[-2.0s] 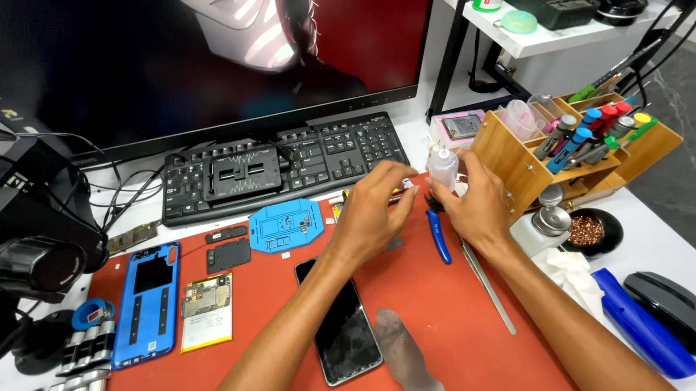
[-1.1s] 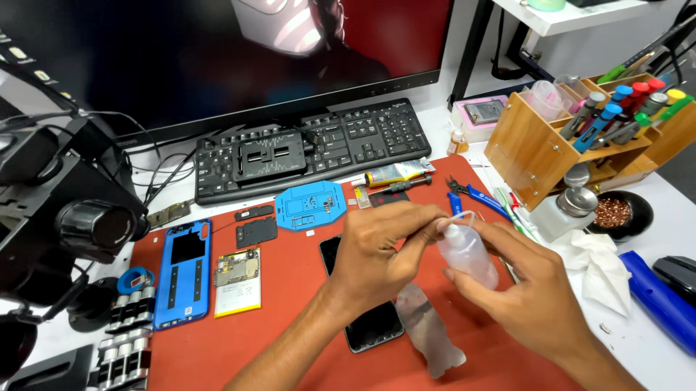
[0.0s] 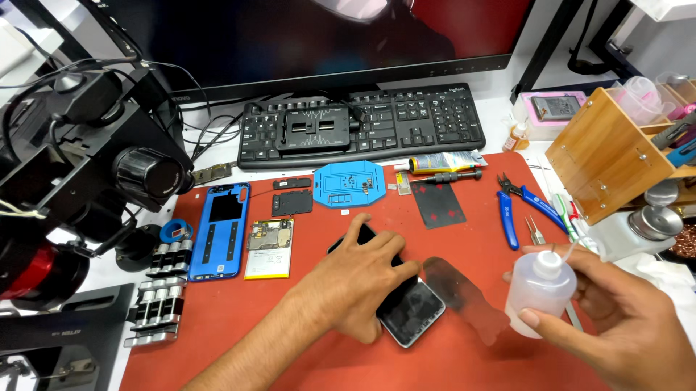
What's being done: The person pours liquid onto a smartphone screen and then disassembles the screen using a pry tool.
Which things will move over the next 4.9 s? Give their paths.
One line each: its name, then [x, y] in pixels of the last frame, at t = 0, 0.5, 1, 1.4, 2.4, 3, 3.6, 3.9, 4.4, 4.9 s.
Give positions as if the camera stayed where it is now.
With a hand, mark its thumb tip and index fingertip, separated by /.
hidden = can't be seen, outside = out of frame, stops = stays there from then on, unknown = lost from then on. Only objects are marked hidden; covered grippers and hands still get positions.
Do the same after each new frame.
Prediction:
translucent plastic squeeze bottle: [539, 293] [522, 280] [477, 271] [477, 280] [471, 281] [468, 277] [471, 260] [460, 282] [451, 299] [455, 303]
black smartphone: [397, 295] [406, 306] [397, 305] [394, 312] stops
left hand: [372, 318]/[411, 273] [406, 345]/[396, 276] [412, 337]/[391, 275] [405, 258]/[405, 268] [404, 256]/[385, 275] [402, 255]/[386, 274] [401, 252]/[404, 250] [394, 236]/[399, 228] [426, 263]/[429, 267] [432, 273]/[433, 273]
right hand: [528, 325]/[537, 253] [507, 302]/[517, 251] [458, 293]/[456, 238] [460, 303]/[458, 257] [453, 298]/[449, 259] [453, 295]/[443, 256] [465, 277]/[458, 234] [453, 306]/[447, 250] [439, 323]/[432, 270] [441, 324]/[437, 269]

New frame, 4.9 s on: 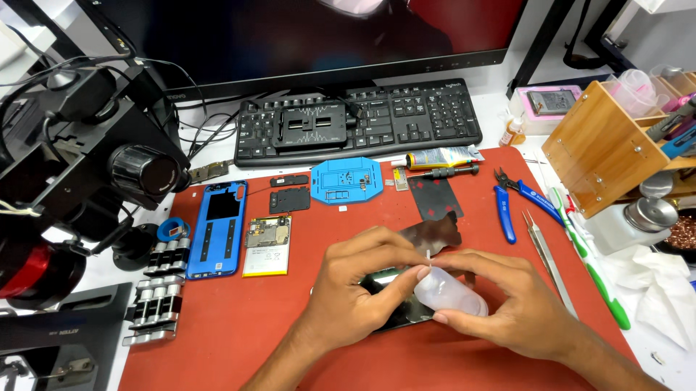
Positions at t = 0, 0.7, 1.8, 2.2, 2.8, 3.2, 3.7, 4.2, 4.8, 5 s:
translucent plastic squeeze bottle: [449, 295] [448, 299] [448, 303] [476, 223] [532, 134] [529, 137] [520, 146] stops
black smartphone: [398, 308] [398, 308] [398, 308] [398, 308] [398, 308] [398, 308] [398, 308] [398, 308] [387, 303] [386, 301]
flat metal pry tool: [428, 236] [428, 236] [428, 236] [428, 236] [428, 236] [428, 236] [428, 236] [416, 248] stops
left hand: [425, 266]/[426, 266] [415, 260]/[423, 266] [424, 267]/[431, 267] [468, 257]/[474, 211] [519, 158]/[520, 135] [510, 157]/[513, 140] [482, 158]/[488, 150] [375, 196]/[366, 217] [396, 344]/[375, 279] [391, 340]/[375, 279]
right hand: [436, 317]/[432, 263] [438, 325]/[438, 263] [439, 327]/[438, 264] [474, 237]/[491, 194] [513, 140]/[548, 110] [514, 142]/[547, 114] [512, 177]/[563, 133] [426, 237]/[422, 215] [411, 262]/[413, 255] [414, 261]/[419, 255]

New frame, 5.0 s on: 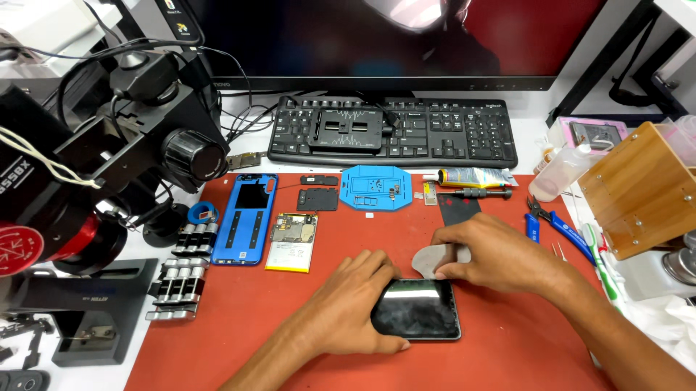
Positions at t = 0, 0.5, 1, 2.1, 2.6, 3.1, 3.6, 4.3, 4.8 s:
black smartphone: [405, 310] [406, 308] [406, 309] [407, 306] [402, 259] stops
flat metal pry tool: [437, 258] [440, 261] [440, 260] [441, 259] [433, 216] [432, 218] [422, 217] [437, 219] [433, 218]
left hand: [406, 349]/[396, 286] [412, 347]/[404, 282] [413, 346]/[407, 280] [411, 344]/[408, 280] [409, 289]/[401, 234] stops
right hand: [437, 274]/[443, 268] [438, 275]/[449, 280] [435, 273]/[447, 277] [435, 274]/[452, 276] [437, 232]/[435, 225] [433, 232]/[438, 229] [421, 232]/[428, 228] [443, 235]/[447, 230] [436, 235]/[441, 232]

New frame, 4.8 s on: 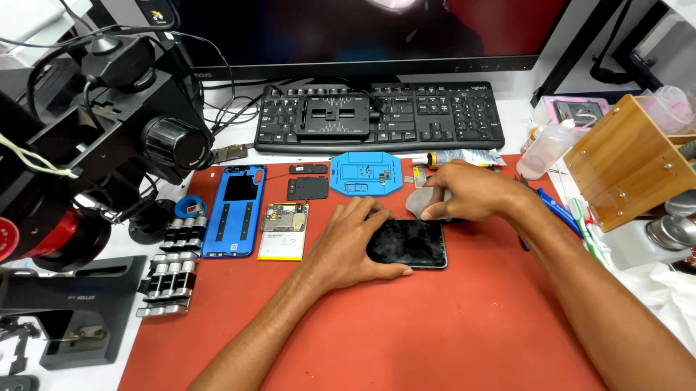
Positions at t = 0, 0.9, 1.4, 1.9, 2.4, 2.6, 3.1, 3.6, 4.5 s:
flat metal pry tool: [425, 201] [433, 201] [424, 202] [419, 200] [410, 200] [416, 199] [419, 200] [416, 200] [425, 201]
right hand: [428, 218]/[434, 215] [437, 217]/[445, 214] [426, 218]/[432, 212] [418, 217]/[425, 213] [408, 217]/[410, 208] [418, 216]/[424, 209] [421, 219]/[429, 210] [416, 218]/[425, 211] [428, 218]/[433, 212]

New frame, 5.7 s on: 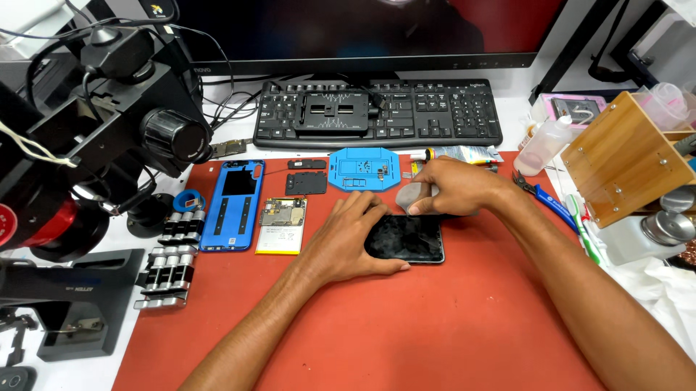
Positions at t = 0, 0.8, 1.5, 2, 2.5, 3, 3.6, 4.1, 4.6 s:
black smartphone: [395, 239] [390, 245] [393, 243] [400, 243] [395, 240] [409, 262] stops
flat metal pry tool: [413, 195] [417, 189] [435, 211] [442, 206] [454, 190] [436, 224] [426, 219] [454, 257] [469, 275]
left hand: [405, 269]/[391, 218] [390, 276]/[385, 220] [425, 269]/[350, 195] [433, 297]/[374, 201] [422, 298]/[375, 193] [427, 326]/[394, 214] [428, 327]/[393, 216] [428, 324]/[389, 215] [428, 324]/[388, 215]
right hand: [414, 211]/[421, 207] [416, 205]/[413, 203] [428, 226]/[430, 225] [426, 205]/[426, 216] [435, 184]/[439, 200] [416, 217]/[445, 229] [422, 224]/[427, 230] [450, 265]/[473, 278] [462, 281]/[491, 296]

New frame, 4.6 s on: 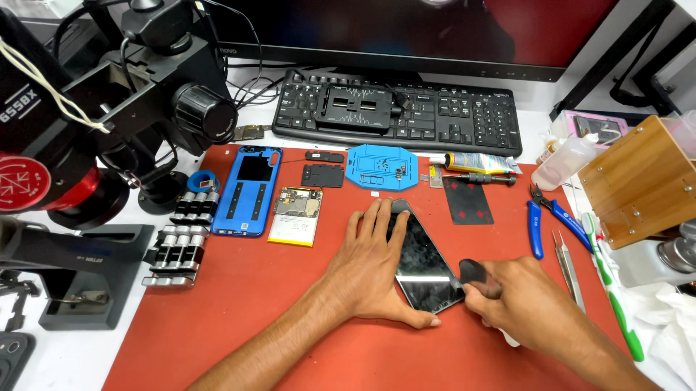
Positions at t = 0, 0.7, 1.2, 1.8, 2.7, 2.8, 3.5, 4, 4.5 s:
flat metal pry tool: [480, 281] [454, 241] [439, 219] [422, 194] [454, 238] [455, 239] [429, 204] [442, 221] [459, 243]
right hand: [472, 287]/[501, 304] [447, 245]/[476, 259] [431, 222]/[447, 233] [412, 195]/[433, 210] [443, 241]/[474, 251] [443, 241]/[475, 250] [416, 205]/[423, 215] [428, 224]/[450, 234] [442, 246]/[476, 259]

